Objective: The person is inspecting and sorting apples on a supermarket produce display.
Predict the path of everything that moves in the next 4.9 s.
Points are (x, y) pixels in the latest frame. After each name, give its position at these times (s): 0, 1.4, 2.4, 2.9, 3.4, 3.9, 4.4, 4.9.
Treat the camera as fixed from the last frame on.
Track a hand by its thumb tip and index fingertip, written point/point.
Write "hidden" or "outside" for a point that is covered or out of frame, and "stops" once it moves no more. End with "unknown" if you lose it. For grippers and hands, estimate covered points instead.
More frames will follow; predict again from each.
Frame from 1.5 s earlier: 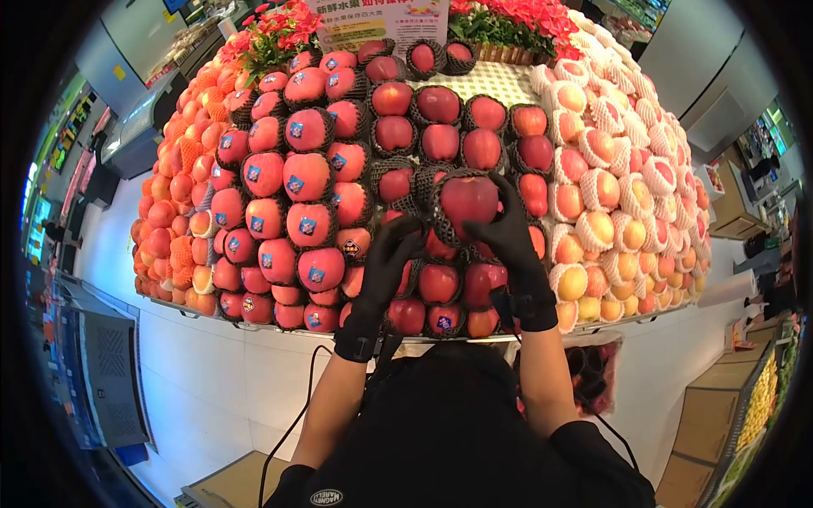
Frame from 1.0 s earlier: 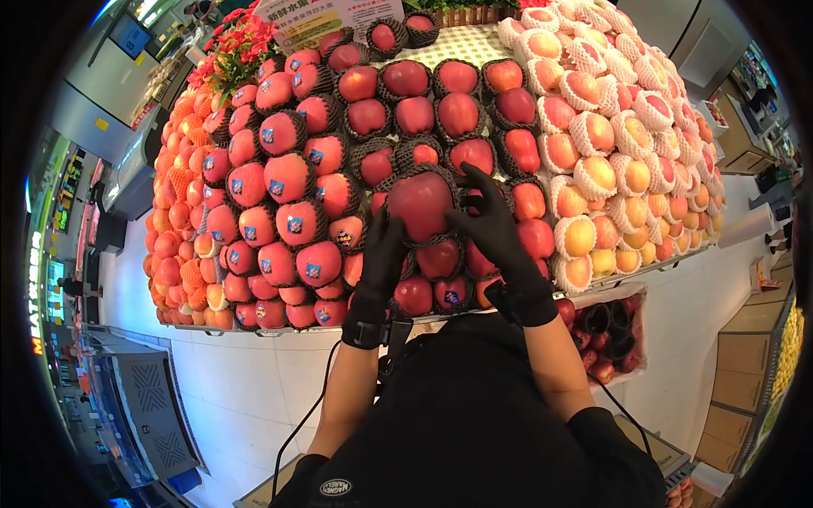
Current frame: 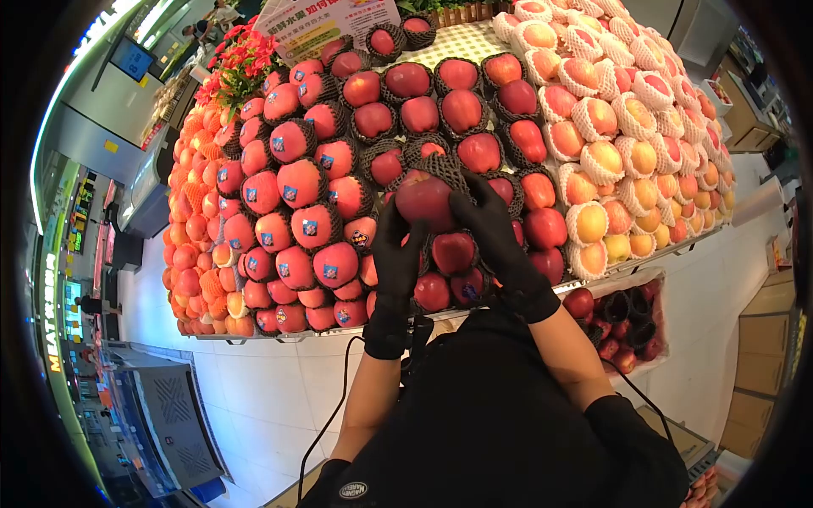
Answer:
dark red apple: (426, 203) (413, 227) (438, 220) (427, 222) (419, 224) (394, 216) (385, 218) (382, 236)
black foam net sleeve: (442, 171) (430, 193) (465, 189) (472, 194) (472, 193) (455, 187) (430, 198) (427, 217)
left hand: (429, 222)/(406, 192) (413, 246)/(401, 218) (427, 233)/(421, 216) (449, 250)/(413, 203) (449, 251)/(397, 194) (384, 216)/(402, 212) (383, 238)/(384, 215) (404, 268)/(361, 210)
right hand: (451, 195)/(459, 175) (445, 208)/(434, 194) (457, 212)/(462, 193) (451, 226)/(453, 196) (458, 215)/(454, 196) (454, 208)/(445, 190) (437, 218)/(431, 199) (434, 224)/(446, 199)

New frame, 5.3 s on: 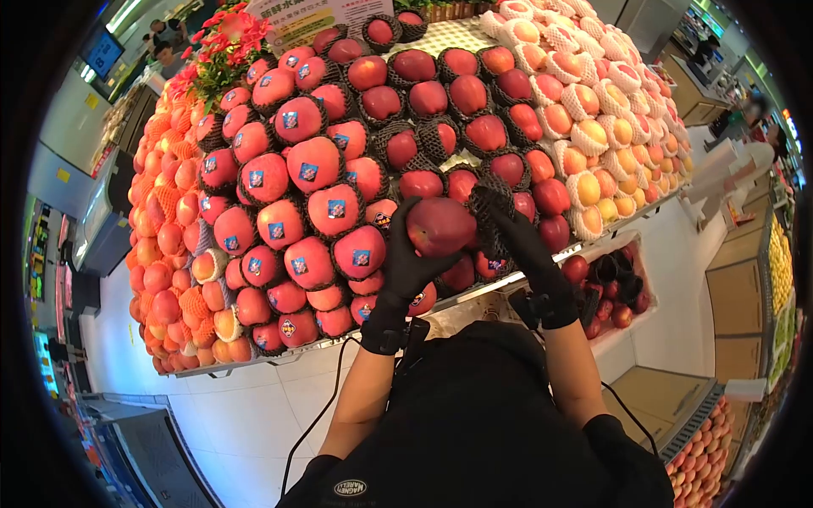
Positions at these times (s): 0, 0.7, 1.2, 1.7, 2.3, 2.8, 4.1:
dark red apple: (441, 226) (433, 227) (552, 237) (590, 258) (614, 273) (634, 286) (607, 306)
black foam net sleeve: (492, 203) (512, 217) (556, 231) (611, 274) (621, 271) stops
left hand: (462, 257)/(417, 199) (423, 244)/(423, 228) (527, 259)/(505, 213) (565, 273)/(551, 233) (592, 279)/(578, 249) (600, 276)/(592, 269) (514, 278)/(513, 275)
right hand: (494, 207)/(481, 203) (523, 213)/(511, 207) (586, 223)/(575, 215) (633, 279)/(631, 274) (633, 282)/(631, 273) (609, 297)/(608, 266) (600, 297)/(603, 303)

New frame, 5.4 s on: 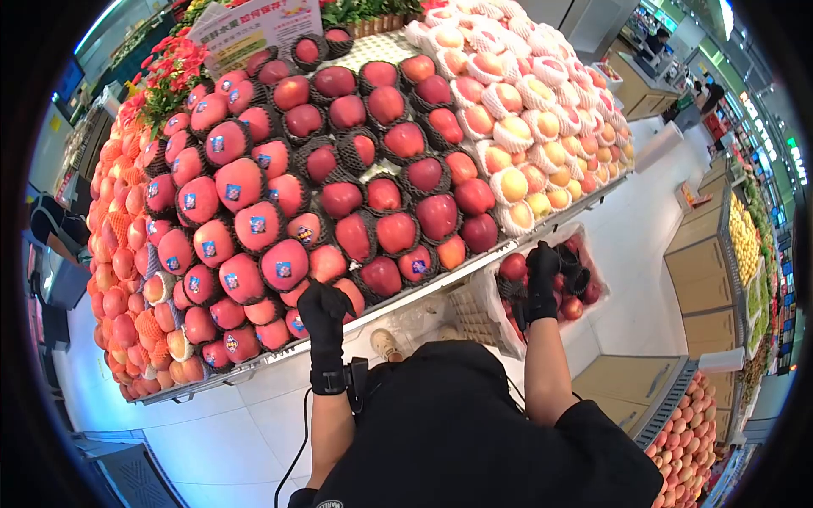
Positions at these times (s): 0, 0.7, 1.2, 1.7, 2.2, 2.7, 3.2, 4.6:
left hand: (315, 281)/(327, 304) (260, 294)/(277, 312) (278, 277)/(298, 294) (326, 223)/(327, 215) (366, 206)/(330, 181) (360, 204)/(334, 179) (358, 203)/(324, 179) (357, 199)/(320, 178)
right hand: (538, 242)/(532, 251) (456, 204)/(454, 208) (448, 201)/(445, 202) (444, 171)/(442, 182) (433, 145)/(428, 145) (409, 80)/(397, 73) (355, 50)/(341, 30) (312, 64)/(313, 50)

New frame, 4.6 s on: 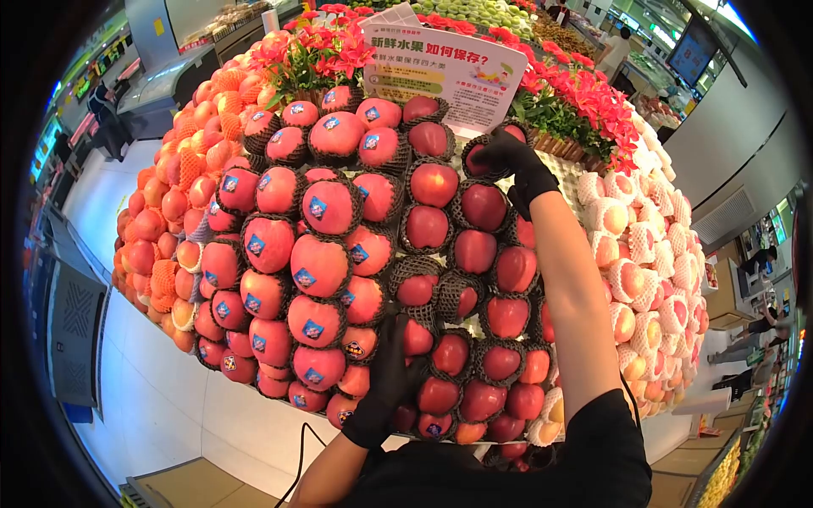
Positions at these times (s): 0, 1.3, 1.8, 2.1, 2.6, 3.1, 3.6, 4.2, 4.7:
dark red apple: (480, 159) (446, 365) (397, 396) (391, 399) (367, 415) (375, 399) (363, 409) (368, 398) (367, 414)
black foam net sleeve: (479, 160) (447, 366) (394, 404) (386, 410) (362, 424) (368, 409) (355, 415) (361, 405) (362, 421)
left hand: (426, 360)/(405, 318) (402, 392)/(395, 350) (372, 405)/(375, 372) (358, 409)/(363, 375) (328, 408)/(345, 387) (335, 413)/(341, 379) (337, 438)/(331, 378) (341, 428)/(337, 380) (346, 437)/(349, 396)
right hand: (475, 160)/(484, 139) (447, 378)/(470, 331) (427, 417)/(429, 386) (424, 413)/(411, 389) (366, 450)/(383, 405) (379, 420)/(398, 386) (352, 439)/(379, 394) (401, 406)/(388, 384) (409, 430)/(391, 396)

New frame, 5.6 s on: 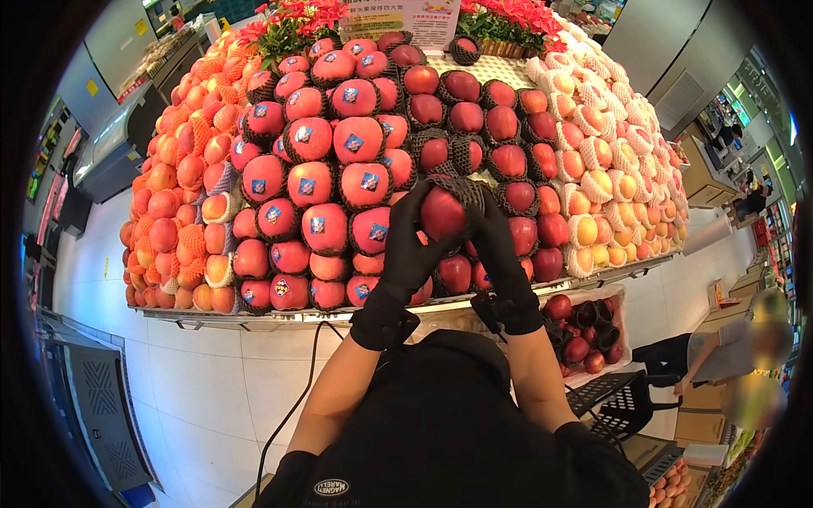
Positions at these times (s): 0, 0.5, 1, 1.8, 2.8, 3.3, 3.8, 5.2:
dark red apple: (443, 215) (449, 214) (452, 216) (459, 194) (444, 225) (450, 206) (471, 208) (575, 233)
black foam net sleeve: (459, 194) (461, 192) (460, 191) (456, 188) (445, 213) (450, 201) (468, 203) (516, 231)
left hand: (459, 238)/(429, 187) (464, 237)/(438, 190) (470, 240)/(441, 185) (442, 210)/(428, 183) (410, 191)/(412, 201) (425, 211)/(432, 204) (448, 219)/(450, 203) (505, 233)/(506, 221)
right hand: (470, 202)/(462, 188) (482, 195)/(472, 190) (490, 185)/(478, 187) (476, 188)/(478, 171) (449, 241)/(460, 178) (468, 202)/(468, 183) (490, 206)/(502, 184) (562, 248)/(576, 227)

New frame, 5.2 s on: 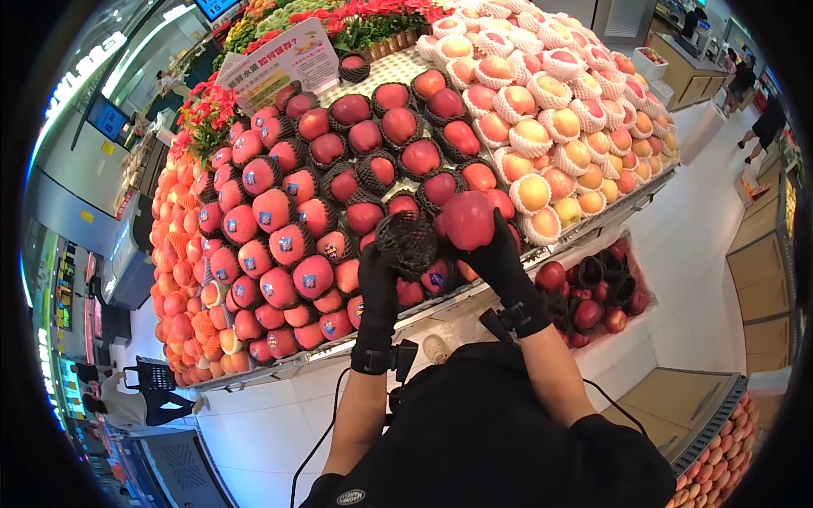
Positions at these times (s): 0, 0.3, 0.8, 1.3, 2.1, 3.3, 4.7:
dark red apple: (469, 220) (510, 213) (548, 226) (583, 235) (652, 271) (576, 285) hidden
black foam net sleeve: (406, 243) (409, 246) (456, 253) (488, 252) (509, 259) (482, 268) (567, 279)
left hand: (391, 251)/(393, 236) (395, 253)/(395, 238) (445, 273)/(452, 248) (475, 275)/(487, 250) (496, 277)/(505, 257) (461, 291)/(472, 267) (529, 284)/(526, 275)
right hand: (454, 244)/(472, 211) (486, 237)/(513, 201) (568, 235)/(545, 211) (576, 250)/(588, 219) (660, 266)/(651, 268) (579, 273)/(583, 266) (582, 275)/(577, 272)

